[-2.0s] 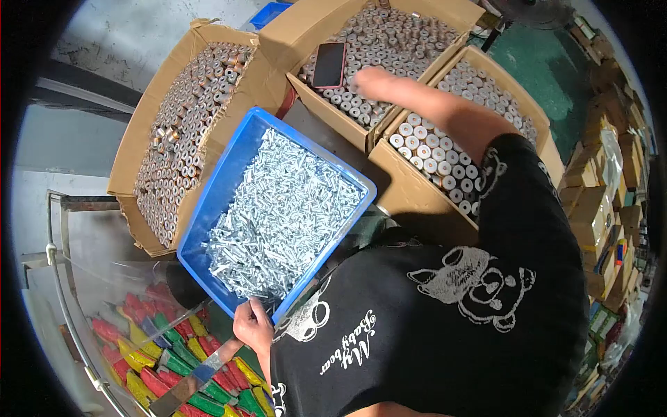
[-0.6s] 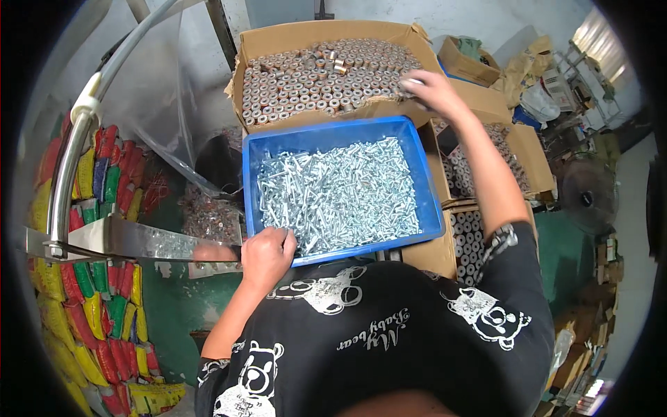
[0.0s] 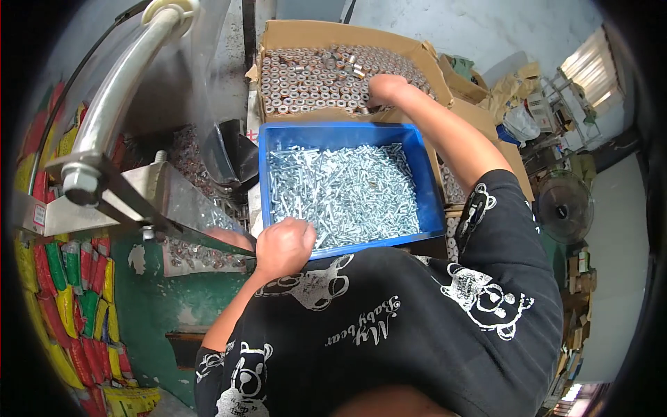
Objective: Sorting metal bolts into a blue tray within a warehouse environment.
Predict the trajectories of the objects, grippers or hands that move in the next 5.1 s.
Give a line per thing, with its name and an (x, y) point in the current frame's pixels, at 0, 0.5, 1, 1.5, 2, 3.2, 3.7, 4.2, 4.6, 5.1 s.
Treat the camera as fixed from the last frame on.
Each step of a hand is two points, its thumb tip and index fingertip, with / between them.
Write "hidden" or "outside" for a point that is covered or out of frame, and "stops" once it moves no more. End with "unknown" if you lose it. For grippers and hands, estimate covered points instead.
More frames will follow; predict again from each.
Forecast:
handful of metal cylindrical bushings: (373, 102) (378, 103) (384, 100) (309, 133) hidden hidden hidden hidden hidden hidden
handful of silver bolts: hidden hidden hidden hidden hidden (363, 164) (373, 154) (257, 139) hidden hidden
left hand: (310, 227)/(300, 237) (314, 228)/(303, 236) (315, 227)/(305, 235) (315, 227)/(305, 234) (301, 223)/(290, 230) (305, 222)/(294, 228) (320, 226)/(315, 230) (319, 229)/(309, 237) (291, 224)/(282, 231) (284, 214)/(270, 225)
right hand: (371, 107)/(377, 97) (372, 103)/(380, 98) (380, 108)/(386, 101) (291, 124)/(293, 135) (359, 181)/(350, 166) (353, 153)/(349, 154) (370, 152)/(369, 150) (261, 130)/(256, 122) (463, 184)/(456, 178) (450, 255)/(451, 250)

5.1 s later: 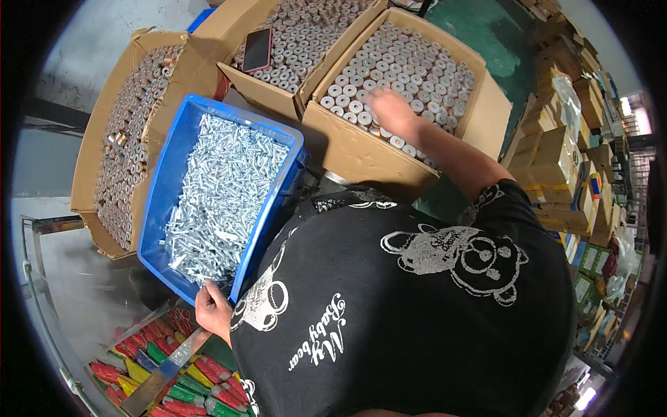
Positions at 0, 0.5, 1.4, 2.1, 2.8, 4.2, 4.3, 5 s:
handful of metal cylindrical bushings: hidden hidden hidden (293, 33) (130, 122) hidden hidden hidden
left hand: (206, 282)/(212, 294) (209, 284)/(215, 295) (214, 289)/(221, 300) (217, 281)/(223, 290) (219, 275)/(227, 284) (210, 282)/(214, 287) (211, 282)/(215, 288) (219, 270)/(224, 274)
right hand: (374, 113)/(371, 106) (374, 128)/(366, 113) (295, 70)/(293, 69) (286, 33)/(280, 32) (124, 128)/(132, 111) (225, 179)/(224, 178) (218, 183)/(218, 178) (206, 171)/(206, 168)

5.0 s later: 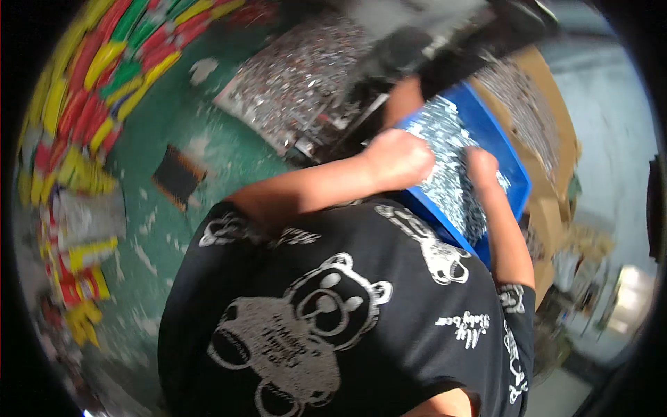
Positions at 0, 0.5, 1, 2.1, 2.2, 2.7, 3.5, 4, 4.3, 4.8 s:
handful of metal cylindrical bushings: hidden hidden hidden (454, 279) (468, 283) (493, 220) (512, 84) hidden hidden hidden
left hand: (424, 169)/(413, 168) (419, 174)/(410, 173) (417, 161)/(400, 159) (408, 144)/(389, 143) (411, 145)/(392, 144) (412, 157)/(396, 156) (417, 166)/(399, 166) (418, 161)/(403, 158) (412, 154)/(397, 149) (413, 150)/(400, 145)
right hand: (467, 159)/(468, 158) (459, 112)/(455, 120) (511, 197)/(506, 187) (449, 285)/(461, 275) (464, 283)/(474, 276) (486, 250)/(490, 249) (511, 87)/(512, 84) (461, 115)/(464, 98) (447, 194)/(450, 179) (458, 177)/(456, 173)

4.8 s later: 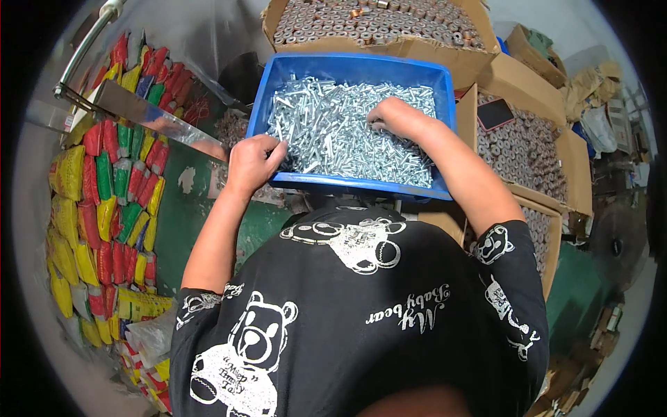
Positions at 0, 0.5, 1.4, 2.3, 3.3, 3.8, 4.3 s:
handful of silver bolts: (375, 124) (343, 89) (273, 70) hidden hidden hidden hidden
handful of metal cylindrical bushings: hidden hidden hidden hidden (492, 78) (364, 4) (277, 43)
left hand: (284, 145)/(276, 149) (292, 148)/(285, 156) (297, 154)/(289, 161) (280, 144)/(269, 153) (288, 152)/(278, 161) (295, 152)/(284, 161) (295, 152)/(286, 162)
right hand: (377, 127)/(374, 125) (344, 94)/(347, 92) (274, 63)/(274, 54) (472, 220)/(477, 206) (486, 55)/(478, 56) (360, 12)/(365, 8) (262, 45)/(263, 47)

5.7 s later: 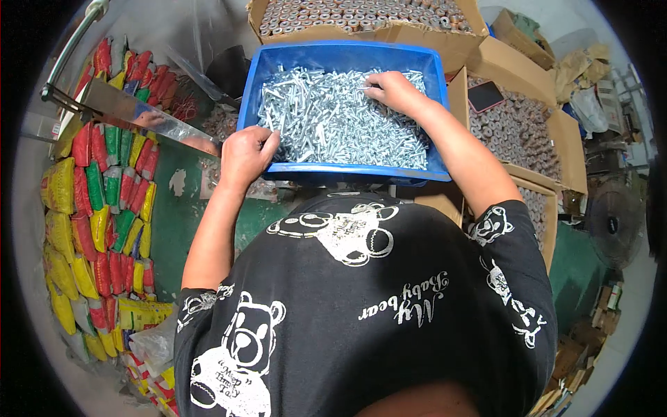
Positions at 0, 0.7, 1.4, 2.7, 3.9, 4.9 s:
handful of silver bolts: (371, 87) (362, 99) (249, 64) hidden hidden hidden
left hand: (277, 134)/(269, 141) (289, 138)/(281, 146) (292, 141)/(284, 152) (377, 129)/(363, 128) (375, 139)/(362, 147) (307, 147)/(296, 155)
right hand: (365, 94)/(364, 90) (357, 108)/(365, 104) (256, 59)/(263, 64) (446, 260)/(453, 247) (506, 129)/(508, 122) (471, 133)/(476, 121)

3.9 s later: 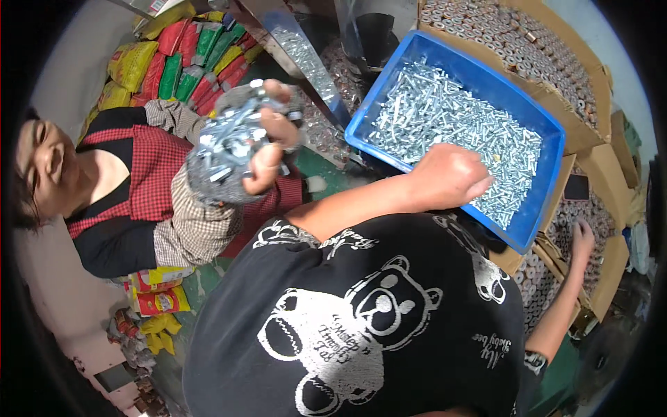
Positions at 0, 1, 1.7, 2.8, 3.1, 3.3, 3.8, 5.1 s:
handful of metal cylindrical bushings: hidden hidden (580, 109) (589, 121) (519, 73) (411, 34) hidden hidden
left hand: (488, 184)/(474, 184) (424, 154)/(411, 157) (425, 148)/(409, 151) (428, 158)/(411, 158) (430, 158)/(415, 158) (433, 158)/(419, 158) (402, 122)/(385, 127) (411, 143)/(402, 144)
right hand: (575, 224)/(580, 218) (547, 209)/(555, 200) (581, 114)/(581, 108) (588, 122)/(590, 116) (518, 56)/(507, 53) (413, 23)/(409, 22) (484, 181)/(484, 160) (467, 115)/(473, 117)

